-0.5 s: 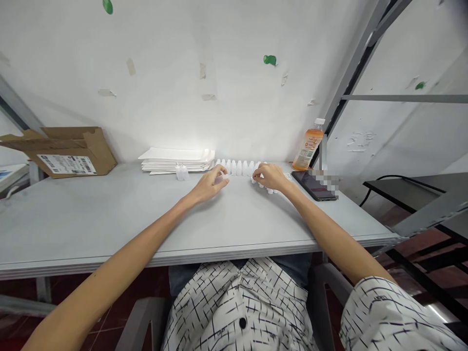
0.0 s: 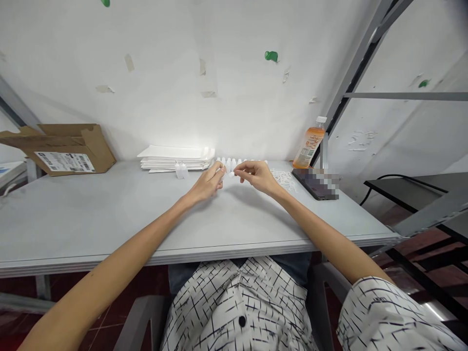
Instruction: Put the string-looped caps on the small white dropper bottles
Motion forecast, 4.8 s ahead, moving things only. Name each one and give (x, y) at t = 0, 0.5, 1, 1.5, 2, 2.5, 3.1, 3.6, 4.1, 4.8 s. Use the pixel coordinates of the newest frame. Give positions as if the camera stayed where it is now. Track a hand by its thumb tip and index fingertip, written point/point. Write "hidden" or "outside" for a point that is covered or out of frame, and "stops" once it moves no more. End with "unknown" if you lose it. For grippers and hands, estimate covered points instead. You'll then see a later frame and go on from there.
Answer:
small white bottle cap: (232, 174) (229, 175) (227, 179) (228, 180) (227, 181) (227, 182) stops
right hand: (235, 172)/(234, 175) (232, 173)/(232, 176) (228, 181)/(226, 180) (225, 179)/(235, 190) (225, 184)/(225, 182) (226, 180)/(233, 193) (226, 180)/(234, 196) (226, 179)/(236, 195) (226, 180)/(236, 195) (228, 188)/(232, 191)

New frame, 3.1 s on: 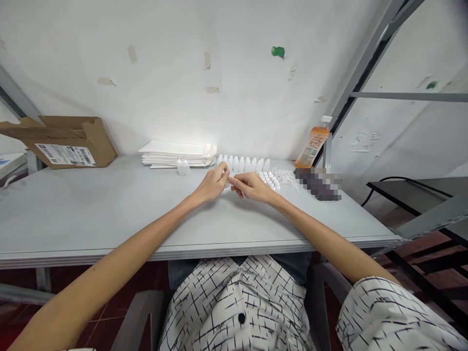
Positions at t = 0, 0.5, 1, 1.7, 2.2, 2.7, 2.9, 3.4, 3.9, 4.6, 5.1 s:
small white bottle cap: (230, 180) (230, 180) (231, 182) (231, 182) (234, 177) (236, 174) stops
left hand: (230, 171)/(226, 176) (230, 171)/(226, 176) (231, 172)/(228, 177) (232, 172)/(227, 178) (234, 174)/(229, 180) (235, 179)/(233, 183) (236, 178)/(234, 183) (233, 173)/(228, 183) (232, 167)/(225, 180) stops
right hand: (228, 177)/(236, 194) (229, 176)/(238, 193) (228, 177)/(237, 193) (230, 185)/(234, 189) (237, 171)/(239, 180) (237, 172)/(234, 172) (239, 169)/(237, 169) (241, 170)/(238, 164) (240, 171)/(239, 167) (239, 171)/(239, 168) (237, 173)/(237, 171)

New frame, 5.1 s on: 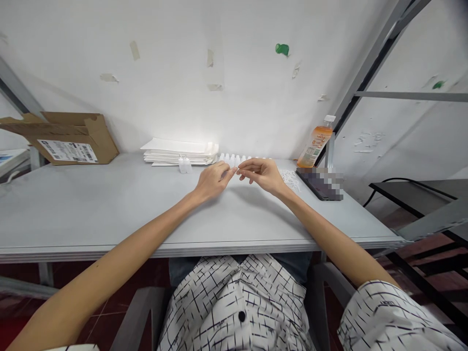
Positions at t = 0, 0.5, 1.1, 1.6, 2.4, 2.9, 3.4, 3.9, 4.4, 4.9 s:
small white dropper bottle: (233, 175) (233, 177) (234, 176) (224, 163) (192, 165) stops
small white dropper bottle: hidden hidden hidden hidden hidden hidden hidden (214, 164) (215, 166) (223, 175)
small white bottle cap: (238, 171) (236, 173) (236, 172) (225, 156) (192, 157) stops
left hand: (235, 168)/(225, 180) (235, 171)/(229, 182) (235, 170)/(230, 182) (203, 138)/(204, 153) (158, 123)/(175, 128) (158, 124)/(172, 128) (187, 133)/(193, 146) (218, 165)/(215, 174) (224, 170)/(218, 167) (228, 176)/(228, 174)
right hand: (239, 172)/(239, 170) (238, 176)/(236, 174) (237, 175)/(236, 172) (224, 157)/(227, 160) (201, 154)/(195, 157) (199, 154)/(193, 156) (230, 147)/(225, 147) (225, 158)/(225, 155) (223, 158)/(224, 160) (241, 157)/(243, 161)

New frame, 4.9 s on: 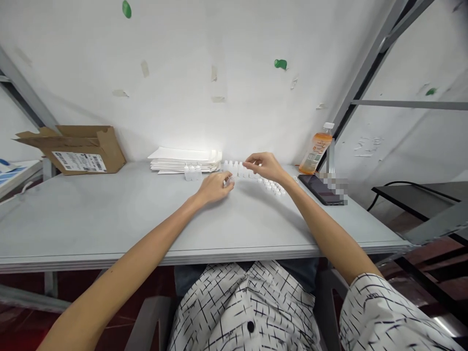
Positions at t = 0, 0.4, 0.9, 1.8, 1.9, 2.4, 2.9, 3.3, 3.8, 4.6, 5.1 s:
thin white string loop: hidden hidden hidden hidden (288, 168) (286, 163) (250, 174) (243, 183) (244, 184) (240, 183) (240, 184)
left hand: (233, 182)/(232, 180) (229, 182)/(229, 177) (229, 183)/(229, 179) (230, 185)/(230, 181) (230, 185)/(230, 182) (230, 186)/(231, 182) (233, 185)/(235, 179) (233, 186)/(236, 180) (233, 187)/(235, 181) (236, 189)/(236, 187) (236, 189)/(234, 191)
right hand: (245, 164)/(247, 168) (285, 166)/(284, 167) (290, 176)/(285, 175) (289, 170)/(287, 169) (289, 167)/(288, 166) (287, 159)/(286, 159) (252, 173)/(252, 172) (247, 183)/(246, 184) (249, 183)/(248, 185) (242, 182)/(240, 187) (241, 187)/(239, 187)

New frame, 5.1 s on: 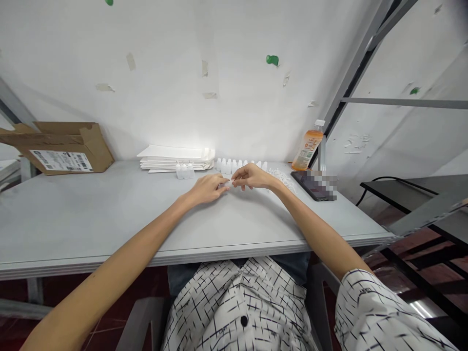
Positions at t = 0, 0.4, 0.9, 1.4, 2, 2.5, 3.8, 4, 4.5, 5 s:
small white dropper bottle: (227, 184) (226, 183) (226, 181) (225, 177) stops
thin white string loop: (233, 182) (231, 180) (231, 179) (229, 176) (231, 175) (231, 173) (240, 176) (239, 177) (235, 180) (238, 181)
left hand: (229, 187)/(228, 189) (230, 184)/(228, 187) (229, 180)/(229, 185) (224, 180)/(226, 179) (226, 176)/(229, 174) (228, 175)/(225, 184) (230, 175)/(230, 175) (229, 177)/(230, 178) (225, 177)/(229, 177) (219, 177)/(231, 177)
right hand: (234, 185)/(232, 186) (233, 182)/(230, 181) (231, 181)/(231, 181) (227, 177)/(233, 176) (227, 174)/(234, 173) (229, 174)/(229, 173) (230, 174)/(230, 172) (229, 174)/(230, 174) (230, 175)/(232, 175) (231, 176)/(235, 177)

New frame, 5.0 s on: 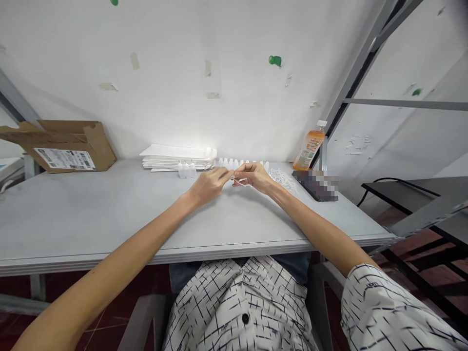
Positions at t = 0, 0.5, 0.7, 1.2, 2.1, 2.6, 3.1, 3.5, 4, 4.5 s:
small white bottle cap: hidden hidden hidden hidden hidden (254, 177) (253, 175) (237, 169) (233, 174) (233, 171)
thin white string loop: (240, 180) (235, 170) (235, 171) (233, 175) hidden hidden hidden hidden hidden hidden
left hand: (221, 176)/(232, 177) (230, 172)/(232, 170) (231, 172)/(233, 172) (228, 175)/(233, 175) (231, 171)/(236, 166) (225, 171)/(228, 170) (232, 172)/(225, 176) (231, 172)/(226, 175) (232, 175)/(229, 178) (229, 170)/(228, 171)
right hand: (234, 175)/(237, 176) (233, 171)/(234, 169) (232, 171)/(231, 170) (232, 175)/(232, 175) (238, 161)/(236, 167) (261, 170)/(260, 170) (256, 172)/(253, 174) (239, 167)/(239, 170) (233, 174)/(236, 174) (231, 171)/(232, 174)

